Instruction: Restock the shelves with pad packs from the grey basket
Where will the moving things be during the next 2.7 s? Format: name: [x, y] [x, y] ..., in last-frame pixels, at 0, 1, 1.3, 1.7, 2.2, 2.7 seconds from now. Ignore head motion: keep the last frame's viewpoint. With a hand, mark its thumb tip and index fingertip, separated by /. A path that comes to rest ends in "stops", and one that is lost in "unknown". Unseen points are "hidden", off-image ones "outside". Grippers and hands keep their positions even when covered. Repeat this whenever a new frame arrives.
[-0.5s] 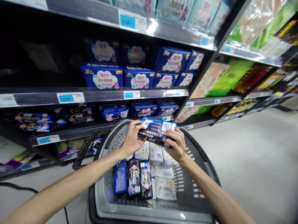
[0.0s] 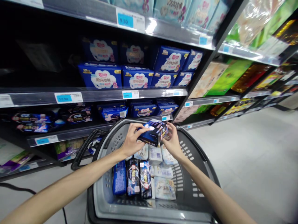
black and blue 350 pad pack: [154, 133] [153, 136] [153, 137] [153, 138] [150, 139] [149, 137]
left hand: [145, 138]/[150, 129] [153, 162]/[158, 165] [154, 161]/[158, 163] [154, 161]/[157, 163] [151, 149]/[162, 146] [144, 130]/[138, 126]
right hand: [160, 136]/[167, 122] [163, 131]/[161, 129] [164, 132]/[161, 129] [163, 132]/[161, 128] [164, 130]/[158, 132] [157, 140]/[156, 132]

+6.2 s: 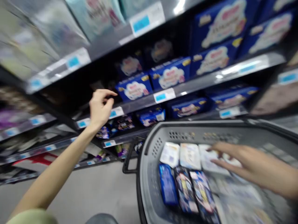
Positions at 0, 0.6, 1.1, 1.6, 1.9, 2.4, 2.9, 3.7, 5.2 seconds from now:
black and blue 350 pad pack: [205, 196] [205, 196] [205, 196] [206, 196] [208, 195] [203, 154] [195, 163] [196, 149] [193, 150]
left hand: [112, 101]/[116, 98] [185, 167]/[190, 166] [186, 169]/[189, 168] [185, 168]/[189, 167] [184, 166]/[188, 165] [197, 163]/[193, 141] [202, 162]/[198, 143] [192, 154]/[191, 142] [174, 127]/[182, 131]

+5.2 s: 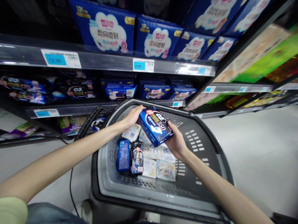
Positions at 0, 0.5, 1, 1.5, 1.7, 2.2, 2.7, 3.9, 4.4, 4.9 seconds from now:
black and blue 350 pad pack: [156, 126] [156, 125] [155, 124] [154, 122] [154, 122] [157, 127] [159, 138] [14, 5] [42, 10] [46, 9]
left hand: [143, 105]/[148, 111] [146, 104]/[149, 111] [145, 107]/[147, 109] [143, 107]/[146, 107] [143, 107]/[146, 107] [154, 119]/[151, 113] [148, 141]/[149, 122] [8, 9]/outside [44, 8]/[53, 4] [69, 4]/outside
right hand: [168, 121]/[162, 121] [171, 119]/[164, 120] [170, 119]/[162, 120] [172, 119]/[164, 123] [172, 120]/[165, 124] [170, 120]/[167, 120] [168, 128]/[166, 126] unknown

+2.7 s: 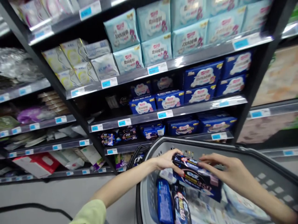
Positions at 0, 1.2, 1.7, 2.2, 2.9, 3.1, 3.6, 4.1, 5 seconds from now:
black and blue 350 pad pack: [197, 176] [115, 108] [121, 104] [122, 104] [124, 103] stops
black and blue 350 pad pack: [182, 205] [182, 205] [182, 205] [182, 205] [182, 205] [188, 205] [192, 196] [202, 165] [190, 154]
left hand: [185, 178]/[183, 158] [114, 110]/[110, 104] [122, 104]/[124, 101] [130, 102]/[129, 93] [186, 176]/[195, 180] [185, 178]/[192, 180] [185, 159]/[188, 158] [184, 149]/[184, 146] [180, 148]/[178, 143]

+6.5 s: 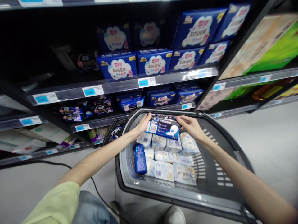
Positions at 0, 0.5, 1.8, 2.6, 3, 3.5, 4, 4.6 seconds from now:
black and blue 350 pad pack: [163, 126] [162, 127] [161, 130] [169, 126] [169, 126] [169, 127] [168, 127] [165, 121]
left hand: [152, 112]/[155, 115] [151, 112]/[154, 117] [158, 129]/[160, 130] [157, 118]/[154, 121] [157, 119]/[152, 122] [158, 120]/[156, 121] [160, 122]/[159, 121] [157, 118]/[154, 116]
right hand: [176, 118]/[173, 119] [175, 119]/[172, 116] [168, 129]/[162, 126] [174, 122]/[171, 122] [174, 122]/[171, 122] [173, 123]/[171, 123] [172, 124]/[171, 123] [177, 119]/[174, 116]

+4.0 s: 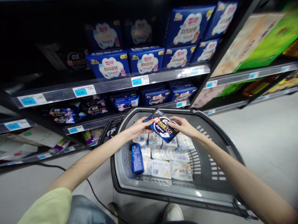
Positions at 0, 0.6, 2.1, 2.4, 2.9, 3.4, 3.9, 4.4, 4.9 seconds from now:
black and blue 350 pad pack: [163, 126] [159, 119] [38, 59] [61, 66] [68, 63] [82, 67] stops
black and blue 350 pad pack: [137, 158] [137, 158] [137, 158] [137, 158] [137, 158] [137, 158] [137, 163] [139, 159] [162, 133]
left hand: [155, 121]/[154, 120] [151, 117]/[149, 116] [29, 70]/[8, 53] [52, 67]/[43, 54] [72, 69]/[70, 53] [83, 70]/[79, 62] [130, 162]/[145, 165] [133, 161]/[144, 165] [161, 133]/[165, 120]
right hand: [167, 123]/[166, 121] [171, 118]/[169, 115] [178, 116]/[175, 112] [175, 117]/[172, 114] [172, 121]/[170, 117] [170, 126]/[169, 121] [169, 128]/[168, 123] [168, 130]/[166, 126] [171, 124]/[167, 117]

